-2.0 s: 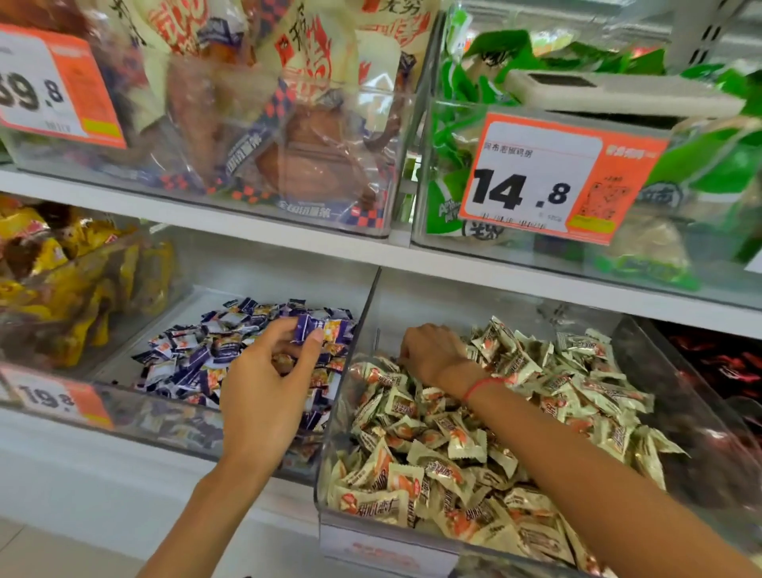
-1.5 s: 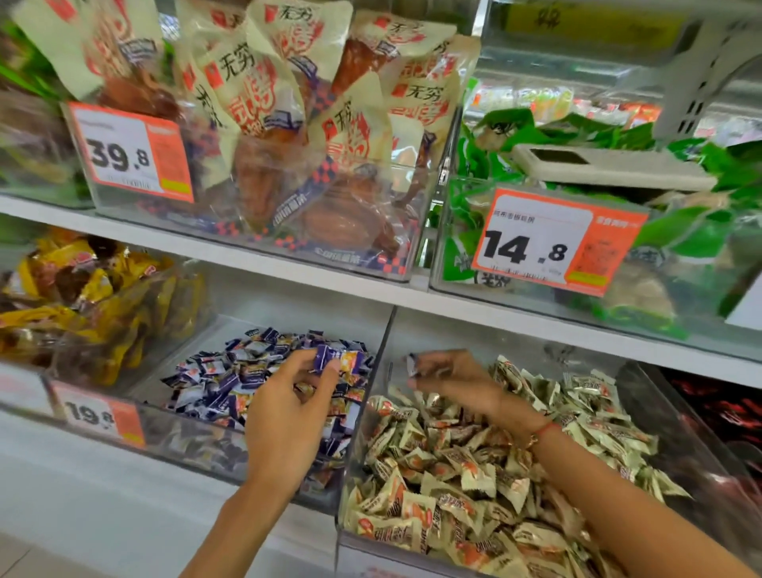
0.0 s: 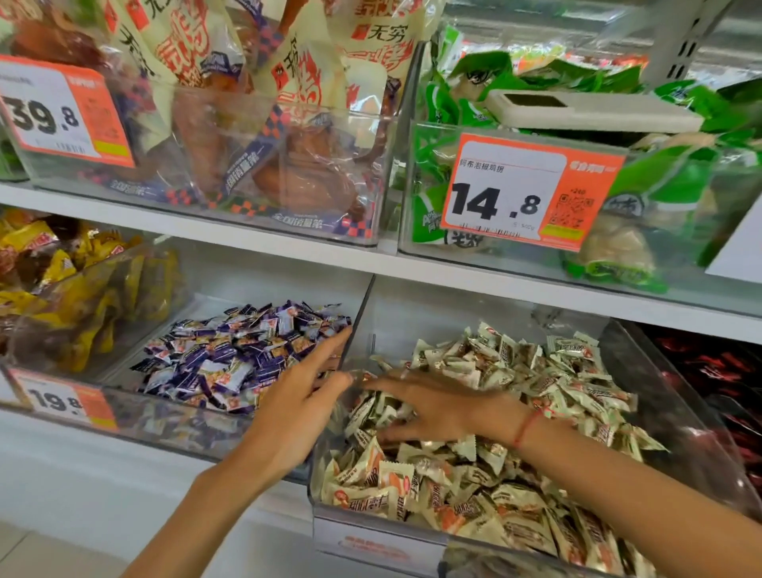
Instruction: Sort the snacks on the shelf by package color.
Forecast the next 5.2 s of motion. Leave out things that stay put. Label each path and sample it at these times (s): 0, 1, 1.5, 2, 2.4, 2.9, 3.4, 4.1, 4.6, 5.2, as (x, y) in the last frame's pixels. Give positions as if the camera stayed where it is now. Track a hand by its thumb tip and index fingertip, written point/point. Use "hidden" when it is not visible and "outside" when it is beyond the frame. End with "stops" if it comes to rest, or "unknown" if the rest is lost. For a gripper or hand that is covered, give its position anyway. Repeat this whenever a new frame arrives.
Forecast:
purple wrapped candy: hidden hidden hidden hidden (402, 388) (288, 331) hidden hidden hidden hidden
purple wrapped candy: hidden hidden hidden hidden hidden hidden (399, 387) (300, 322) (300, 360) hidden
left hand: (359, 367)/(360, 324) (351, 375)/(365, 330) (357, 363)/(364, 330) (356, 363)/(362, 327) (358, 361)/(354, 321) (296, 331)/(298, 326) (304, 350)/(294, 319) (300, 329)/(293, 304) (292, 362)/(303, 343) (389, 360)/(386, 324)
right hand: (373, 436)/(355, 386) (426, 350)/(396, 346) (406, 400)/(392, 380) (402, 391)/(392, 379) (403, 400)/(401, 386) (394, 390)/(376, 379) (392, 391)/(403, 392) (381, 389)/(368, 381) (377, 404)/(369, 383) (383, 357)/(379, 362)

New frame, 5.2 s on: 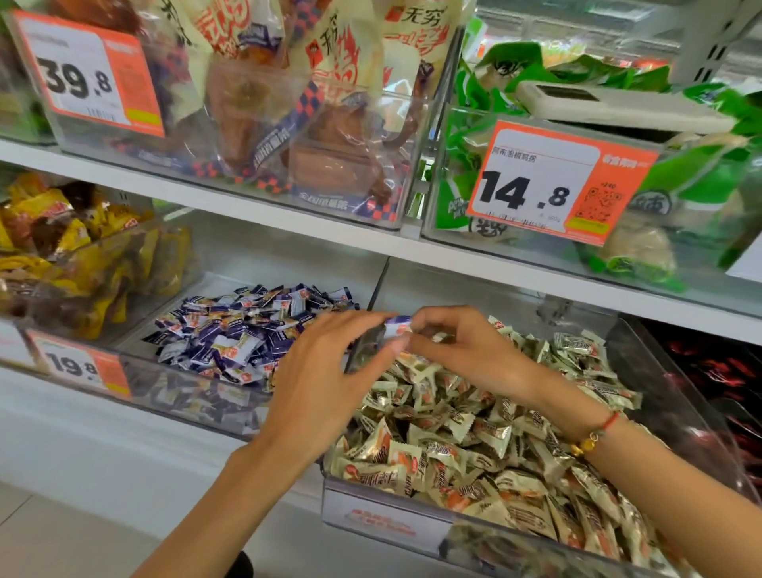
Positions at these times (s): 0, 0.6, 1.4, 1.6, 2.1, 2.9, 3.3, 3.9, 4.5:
purple wrapped candy: (398, 328) (315, 328) hidden hidden hidden hidden hidden hidden hidden
purple wrapped candy: hidden hidden (411, 337) (370, 321) (301, 325) (300, 337) hidden hidden hidden
purple wrapped candy: hidden hidden hidden hidden hidden (420, 345) (378, 321) (307, 320) (306, 320)
left hand: (407, 343)/(403, 309) (318, 330)/(313, 324) (347, 312)/(342, 283) (386, 327)/(391, 298) (307, 327)/(314, 310) (311, 336)/(320, 321) (381, 326)/(382, 294) (303, 325)/(306, 304) (301, 324)/(302, 304)
right hand: (397, 342)/(393, 346) (414, 398)/(400, 390) (415, 330)/(408, 348) (385, 317)/(365, 341) (420, 405)/(403, 382) (419, 336)/(417, 333) (381, 309)/(371, 310) (441, 365)/(431, 356) (395, 318)/(385, 310)

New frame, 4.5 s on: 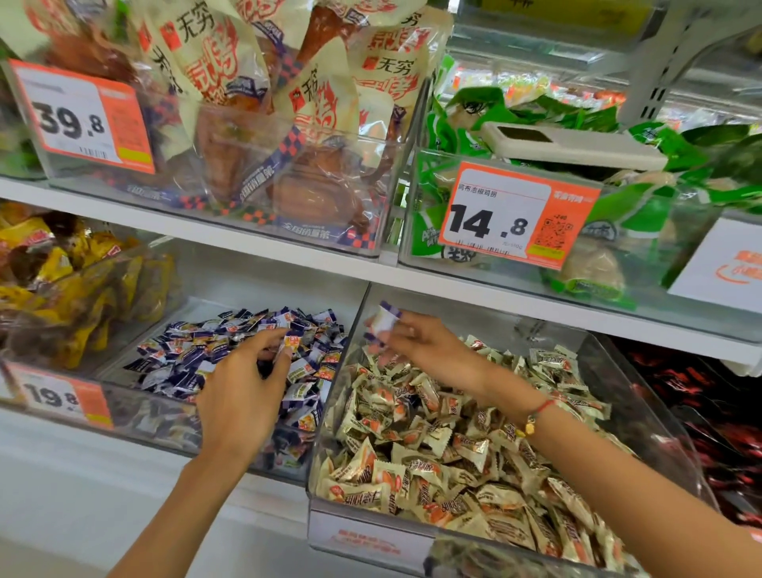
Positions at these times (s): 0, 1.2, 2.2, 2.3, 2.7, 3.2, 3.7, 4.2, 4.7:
left hand: (286, 347)/(287, 327) (308, 379)/(317, 370) (292, 367)/(299, 336) (293, 370)/(302, 343) (299, 360)/(312, 338) (580, 559)/(624, 506) (498, 445)/(537, 418) (397, 399)/(399, 344) (337, 412)/(338, 381)
right hand: (377, 339)/(368, 331) (407, 396)/(413, 385) (431, 373)/(463, 347) (415, 370)/(450, 345) (378, 375)/(367, 342) (654, 462)/(622, 394) (669, 475)/(609, 416) (577, 455)/(546, 433) (387, 502)/(333, 473)

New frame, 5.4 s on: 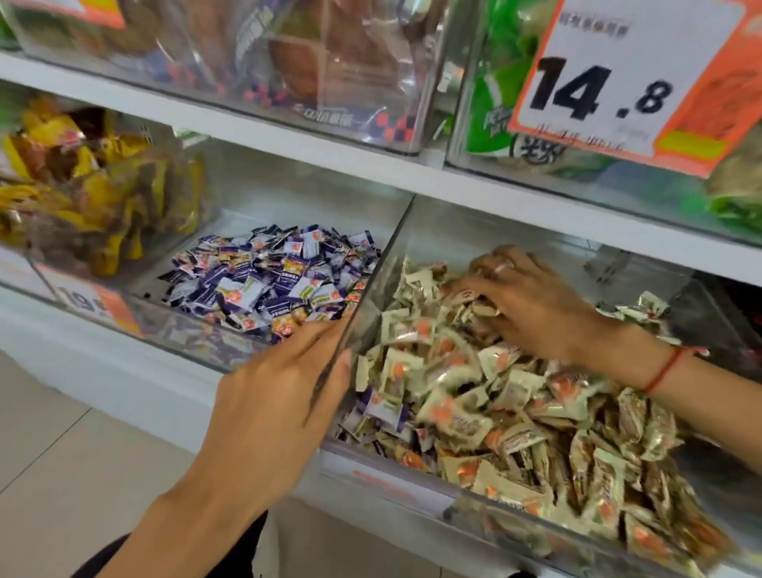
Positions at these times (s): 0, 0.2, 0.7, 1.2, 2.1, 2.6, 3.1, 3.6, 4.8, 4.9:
purple wrapped candy: hidden hidden hidden hidden (421, 382) (436, 381) (451, 379) (417, 360) hidden hidden
left hand: (348, 350)/(361, 320) (350, 351)/(365, 324) (350, 353)/(365, 324) (347, 351)/(362, 330) (353, 357)/(361, 323) (353, 352)/(354, 328) (351, 356)/(359, 327) (353, 355)/(363, 326) (440, 386)/(424, 378) (458, 363)/(439, 371)
right hand: (478, 325)/(445, 286) (475, 339)/(436, 290) (426, 397)/(393, 360) (448, 331)/(428, 295) (435, 373)/(398, 364) (404, 415)/(378, 391) (424, 358)/(395, 353) (378, 365)/(370, 345) (552, 364)/(545, 372) (563, 358)/(557, 364)

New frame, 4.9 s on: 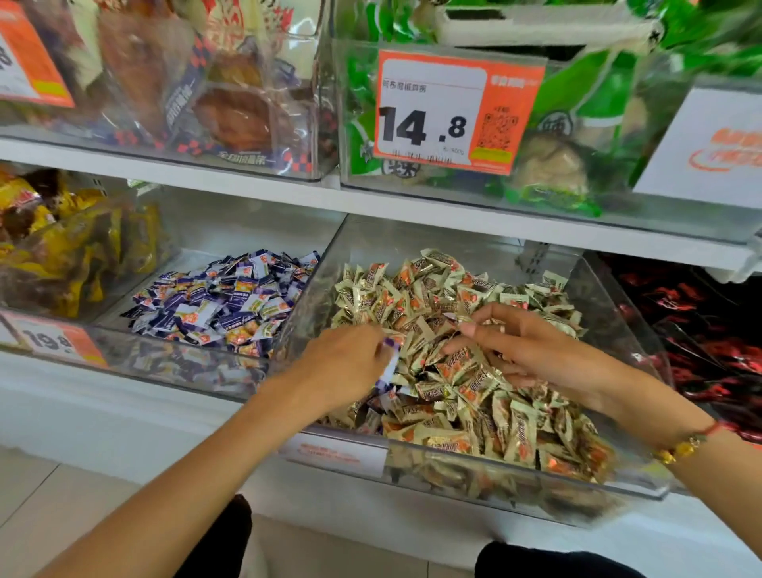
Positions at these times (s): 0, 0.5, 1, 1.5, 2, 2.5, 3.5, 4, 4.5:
purple wrapped candy: hidden hidden hidden (394, 329) (354, 271) (254, 289) (253, 302) (255, 298) (261, 304)
bunch of purple wrapped candies: hidden hidden hidden hidden hidden hidden hidden (338, 417) (334, 399)
left hand: (389, 348)/(376, 358) (200, 258)/(212, 255) (327, 323)/(327, 280) (369, 321)/(376, 292) (369, 283)/(382, 261) (268, 284)/(277, 294) (257, 302)/(266, 316) (268, 302)/(276, 324) (269, 303)/(272, 310)
right hand: (460, 326)/(463, 334) (246, 271)/(261, 246) (401, 394)/(372, 395) (399, 345)/(383, 332) (376, 291)/(355, 298) (360, 411)/(352, 402) (332, 420)/(289, 407) (332, 432)/(303, 390) (308, 416)/(304, 403)

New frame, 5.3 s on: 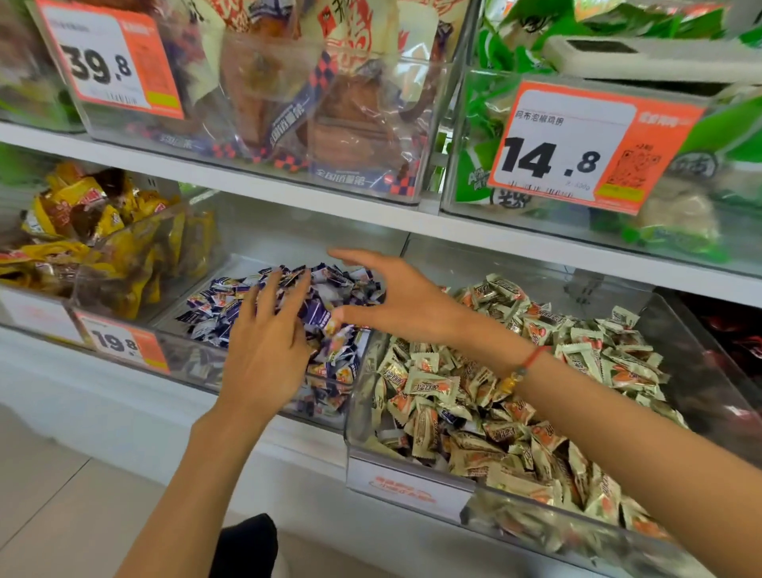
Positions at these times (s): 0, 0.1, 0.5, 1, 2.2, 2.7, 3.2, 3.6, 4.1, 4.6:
bunch of purple wrapped candies: (317, 313) (326, 327) hidden hidden hidden hidden hidden hidden hidden hidden
purple wrapped candy: hidden hidden (389, 430) (367, 294) hidden hidden hidden hidden hidden hidden
purple wrapped candy: hidden hidden hidden hidden hidden (405, 394) (287, 308) hidden hidden hidden
purple wrapped candy: hidden hidden hidden hidden hidden (380, 434) (380, 434) (380, 434) (385, 429) (347, 278)
left hand: (291, 315)/(300, 271) (294, 323)/(305, 284) (347, 344)/(358, 328) (370, 307)/(366, 277) (382, 329)/(383, 310) (380, 325)/(382, 313) (274, 323)/(264, 289) (345, 340)/(346, 307) (348, 343)/(347, 306) (354, 288)/(353, 265)
right hand: (331, 310)/(326, 251) (364, 316)/(354, 278) (379, 430)/(381, 420) (400, 342)/(383, 327) (420, 450)/(369, 439) (390, 414)/(394, 403) (317, 312)/(300, 269) (386, 438)/(363, 398) (385, 436)/(386, 418) (382, 290)/(359, 301)

